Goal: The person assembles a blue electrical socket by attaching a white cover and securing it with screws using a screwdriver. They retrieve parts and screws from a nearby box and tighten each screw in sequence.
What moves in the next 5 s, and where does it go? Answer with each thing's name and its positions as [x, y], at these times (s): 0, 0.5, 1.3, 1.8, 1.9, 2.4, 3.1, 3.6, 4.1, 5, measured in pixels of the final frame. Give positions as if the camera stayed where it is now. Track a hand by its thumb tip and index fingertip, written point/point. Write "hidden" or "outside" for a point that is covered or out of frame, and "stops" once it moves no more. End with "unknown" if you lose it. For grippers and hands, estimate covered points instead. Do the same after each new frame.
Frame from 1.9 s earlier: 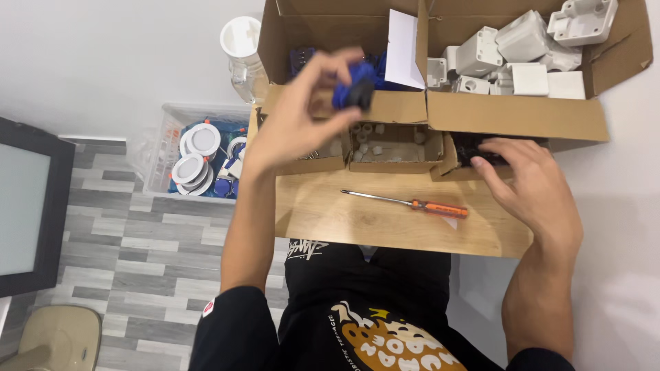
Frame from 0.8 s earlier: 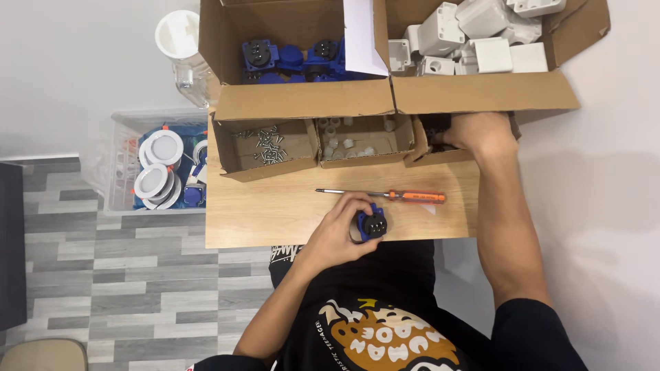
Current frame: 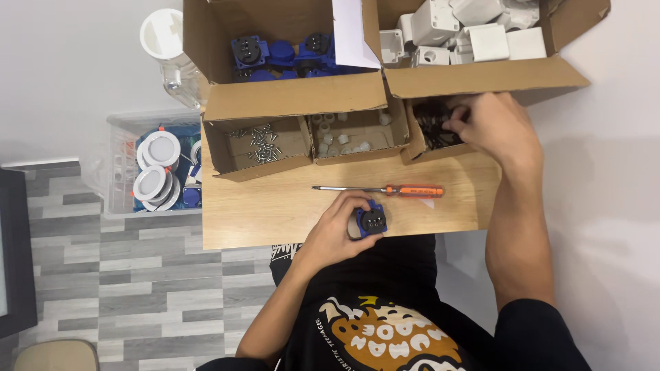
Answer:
black rubber gasket: hidden [473, 128] [377, 216] [373, 213] [373, 213] [372, 212] [371, 212] [371, 212] [372, 215] [378, 217]
left hand: [378, 238]/[365, 212] [381, 237]/[369, 209] [366, 224]/[368, 220] [366, 220]/[370, 225] [365, 220]/[368, 224] [365, 222]/[366, 223] [365, 222]/[368, 224] [365, 221]/[368, 221] [363, 221]/[366, 220] [373, 213]/[372, 204]
right hand: [453, 125]/[454, 121] [472, 132]/[474, 128] [391, 228]/[394, 205] [383, 223]/[388, 210] [382, 223]/[389, 212] [381, 223]/[384, 217] [383, 221]/[384, 218] [378, 217]/[380, 215] [380, 220]/[380, 220] [392, 227]/[391, 222]

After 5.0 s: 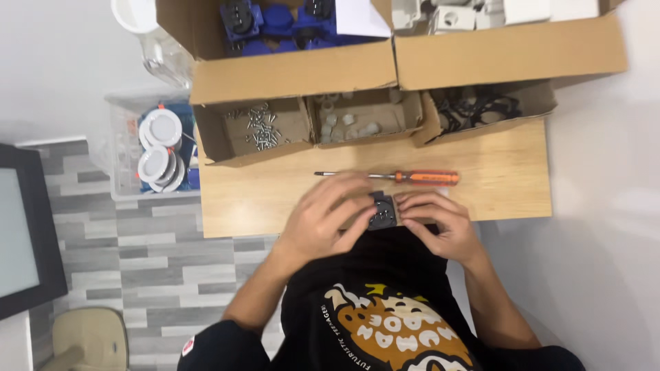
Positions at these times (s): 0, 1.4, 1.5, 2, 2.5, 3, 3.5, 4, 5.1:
blue socket with black terminal back: [383, 210] [382, 213] [382, 213] [379, 209] [396, 217] [379, 235] [345, 216] [352, 216] [352, 214]
white square socket housing: [527, 10] [451, 127] [445, 138] [326, 204] [348, 213] [339, 195] [355, 208] [357, 214] [353, 220]
right hand: [399, 220]/[398, 215] [395, 229]/[404, 203] [387, 235]/[401, 200] [364, 224]/[382, 185] [391, 237]/[407, 193] [397, 255]/[401, 215] [390, 224]/[392, 195] [358, 244]/[365, 188] [355, 232]/[364, 192]

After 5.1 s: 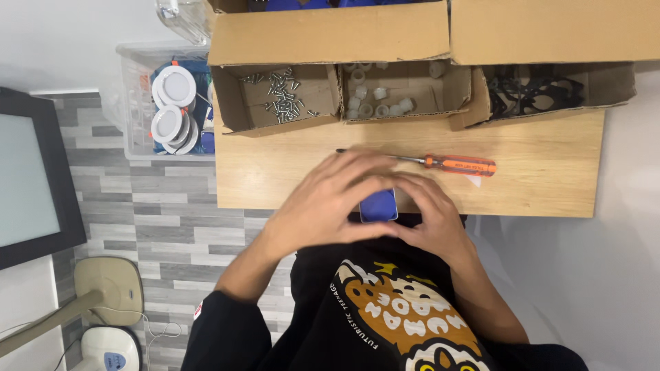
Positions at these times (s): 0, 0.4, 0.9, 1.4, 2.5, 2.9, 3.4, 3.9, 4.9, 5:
blue socket with black terminal back: [378, 203] [377, 203] [377, 201] [378, 203] [396, 210] [402, 212] [407, 211] [411, 209] [387, 214] [378, 210]
white square socket housing: [378, 209] [376, 206] [375, 204] [376, 203] [381, 210] [385, 215] [396, 222] [397, 214] [382, 211] [376, 208]
small white cable gland: [437, 69] [427, 82] [411, 102] [390, 129] [356, 202] [360, 206] [363, 218] [368, 227] [357, 234] [351, 230]
left hand: [400, 230]/[397, 182] [454, 88]/[434, 92] [429, 72]/[447, 60] [385, 134]/[390, 125] [360, 205]/[365, 196] [362, 215]/[363, 210] [357, 224]/[365, 236] [369, 234]/[371, 219] [407, 352]/[423, 350] outside/[462, 370]
right hand: [377, 219]/[391, 178] [377, 219]/[391, 182] [376, 218]/[389, 181] [352, 229]/[396, 183] [384, 223]/[402, 187] [390, 228]/[405, 188] [399, 237]/[407, 190] [399, 238]/[411, 190] [390, 245]/[391, 205] [383, 237]/[375, 208]

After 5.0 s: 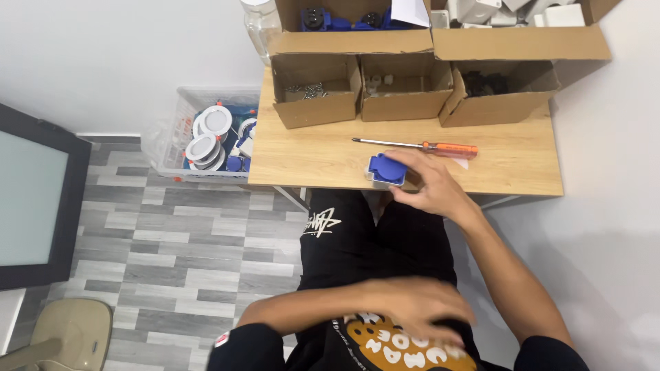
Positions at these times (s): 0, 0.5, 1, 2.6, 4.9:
blue socket with black terminal back: [388, 169] [388, 155] stops
small white cable gland: [367, 170] hidden hidden [366, 95] hidden
orange-handled screwdriver: [422, 145] [422, 145] [423, 145] [362, 62] [543, 85]
left hand: [459, 336]/[474, 323] [445, 358]/[449, 356] unknown
right hand: [392, 187]/[387, 152] [394, 179]/[394, 143] [446, 150]/[444, 133] [370, 61]/[375, 37] [639, 33]/[590, 28]

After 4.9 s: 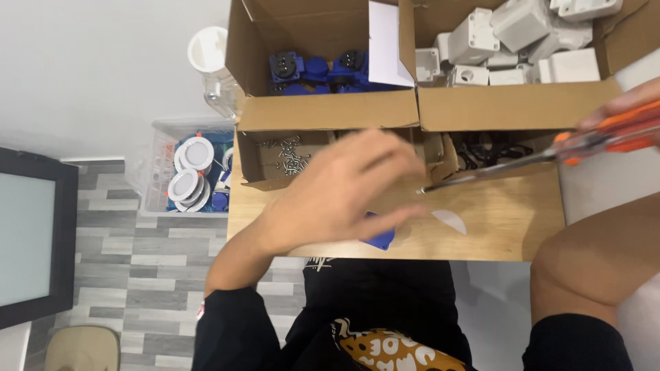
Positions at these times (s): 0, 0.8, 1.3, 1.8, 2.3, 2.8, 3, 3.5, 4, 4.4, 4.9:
blue socket with black terminal back: [379, 235] [397, 214] stops
orange-handled screwdriver: [554, 154] [499, 170] [458, 162] [450, 165] [442, 160] [444, 171] [442, 163] [451, 169] [445, 161] [457, 176] [447, 177]
small silver screw: [421, 192] [418, 195] [413, 179] [412, 171] [415, 167] [415, 170] [415, 169] [415, 169] [417, 167] [414, 175] [414, 180]
left hand: [429, 212]/[419, 174] [406, 231]/[402, 195] [405, 200]/[424, 194] stops
right hand: outside/[613, 101] [542, 185]/[544, 114] [472, 176]/[466, 122] [464, 181]/[450, 135] [424, 199]/[432, 133] [457, 197]/[438, 154] [412, 183]/[444, 129] [483, 185]/[454, 141] [411, 188]/[438, 130] [514, 190]/[470, 145] [443, 190]/[462, 170]

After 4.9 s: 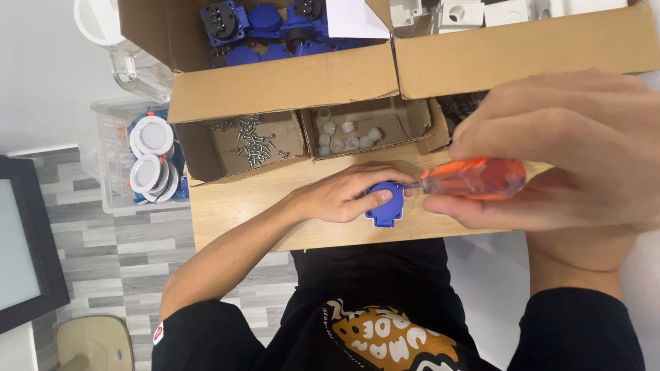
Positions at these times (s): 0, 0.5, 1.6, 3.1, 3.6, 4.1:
orange-handled screwdriver: [441, 181] [442, 179] [449, 184] [432, 182] [434, 139] [278, 137]
left hand: [390, 194]/[413, 182] [390, 194]/[412, 181] [391, 196]/[415, 178] [391, 201]/[407, 185] [385, 201]/[404, 188] [382, 203]/[385, 198]
right hand: [437, 200]/[459, 170] [507, 168]/[429, 150] [511, 174]/[432, 158] [445, 210]/[422, 162] [509, 147]/[462, 95] [300, 154]/[279, 132]

